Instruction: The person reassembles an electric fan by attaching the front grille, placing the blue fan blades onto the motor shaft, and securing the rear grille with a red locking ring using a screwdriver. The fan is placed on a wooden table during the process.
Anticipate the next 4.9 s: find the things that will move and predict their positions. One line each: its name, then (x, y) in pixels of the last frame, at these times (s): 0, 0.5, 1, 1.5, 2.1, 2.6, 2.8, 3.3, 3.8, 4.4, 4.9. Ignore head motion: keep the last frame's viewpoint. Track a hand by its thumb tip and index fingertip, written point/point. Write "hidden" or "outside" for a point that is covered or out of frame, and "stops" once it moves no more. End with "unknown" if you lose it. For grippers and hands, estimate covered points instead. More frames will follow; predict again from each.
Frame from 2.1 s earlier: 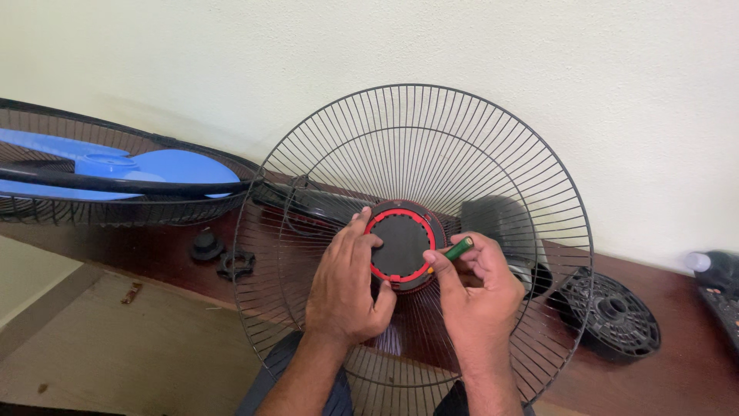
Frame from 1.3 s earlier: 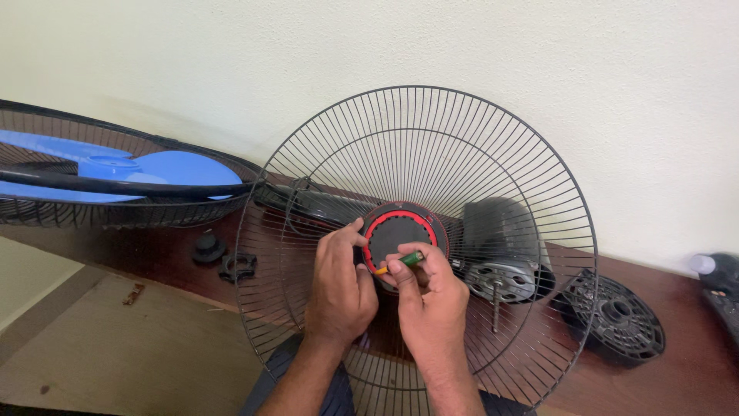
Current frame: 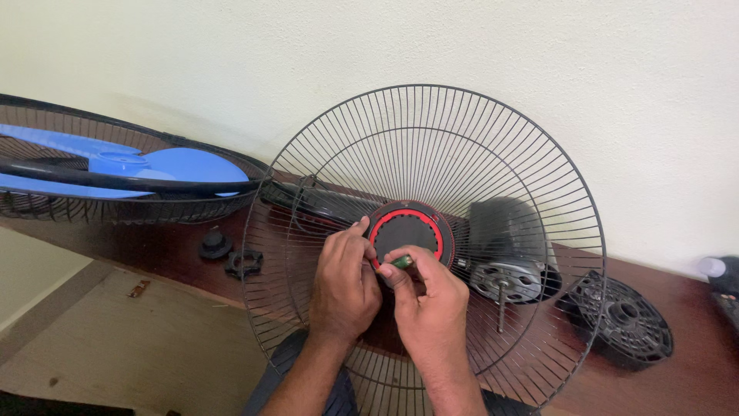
green and yellow screwdriver: (396, 265) (371, 276) (352, 273) (360, 259) (358, 259) (348, 261) (356, 258) (351, 263) hidden hidden (388, 252)
left hand: (363, 259)/(367, 251) (368, 257)/(369, 240) (365, 247)/(360, 230) (369, 257)/(362, 236) (369, 253)/(361, 229) (373, 252)/(367, 239) (373, 254)/(365, 241) (373, 251)/(369, 246) (370, 252)/(363, 236) (372, 252)/(364, 235) (371, 246)/(364, 240)
right hand: (385, 265)/(392, 254) (366, 274)/(365, 265) (368, 278)/(356, 264) (369, 267)/(364, 261) (364, 260)/(355, 225) (347, 264)/(355, 252) (353, 264)/(360, 251) (364, 272)/(355, 259) (362, 259)/(367, 236) (371, 272)/(358, 238) (394, 251)/(396, 225)

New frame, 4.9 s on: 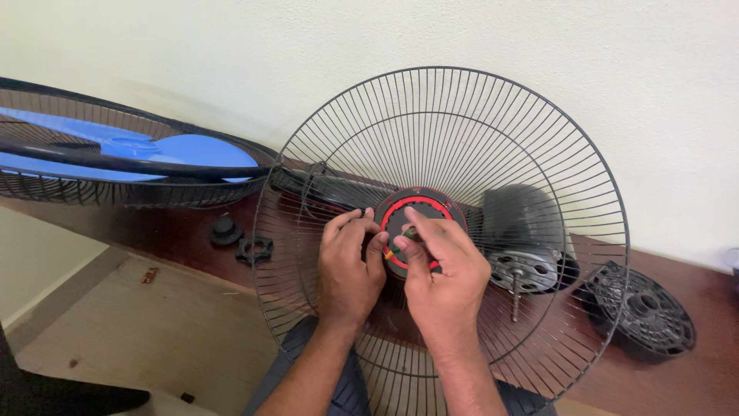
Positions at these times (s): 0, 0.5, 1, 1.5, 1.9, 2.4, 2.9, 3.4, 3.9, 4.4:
green and yellow screwdriver: (402, 240) (405, 244) (402, 242) (391, 248) (381, 254) hidden hidden hidden (375, 255) (367, 248)
right hand: (407, 240)/(410, 212) (408, 241)/(416, 226) (408, 238)/(418, 226) (378, 255)/(384, 243) (368, 250)/(388, 237) (372, 249)/(381, 243) (360, 253)/(374, 248) (355, 258)/(368, 269) (361, 250)/(380, 267) (374, 251)/(371, 240)

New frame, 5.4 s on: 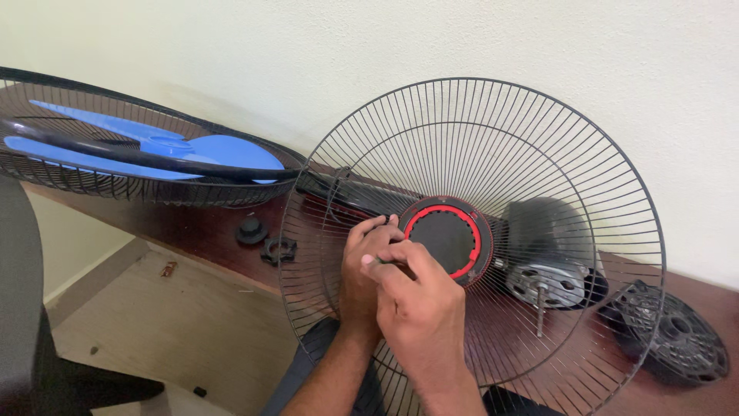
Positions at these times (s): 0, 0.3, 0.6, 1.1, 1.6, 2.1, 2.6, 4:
green and yellow screwdriver: hidden hidden hidden (400, 257) (420, 259) (410, 267) (440, 250) (447, 252)
left hand: (411, 250)/(406, 245) (408, 243)/(403, 240) (414, 253)/(406, 246) (405, 246)/(401, 235) (407, 242)/(401, 236) (403, 246)/(400, 235) (407, 244)/(403, 236) (404, 277)/(412, 266)
right hand: (380, 273)/(371, 259) (392, 273)/(379, 255) (382, 269)/(384, 258) (408, 261)/(400, 244) (424, 251)/(434, 239) (420, 260)/(408, 247) (443, 248)/(453, 235) (453, 248)/(465, 236)

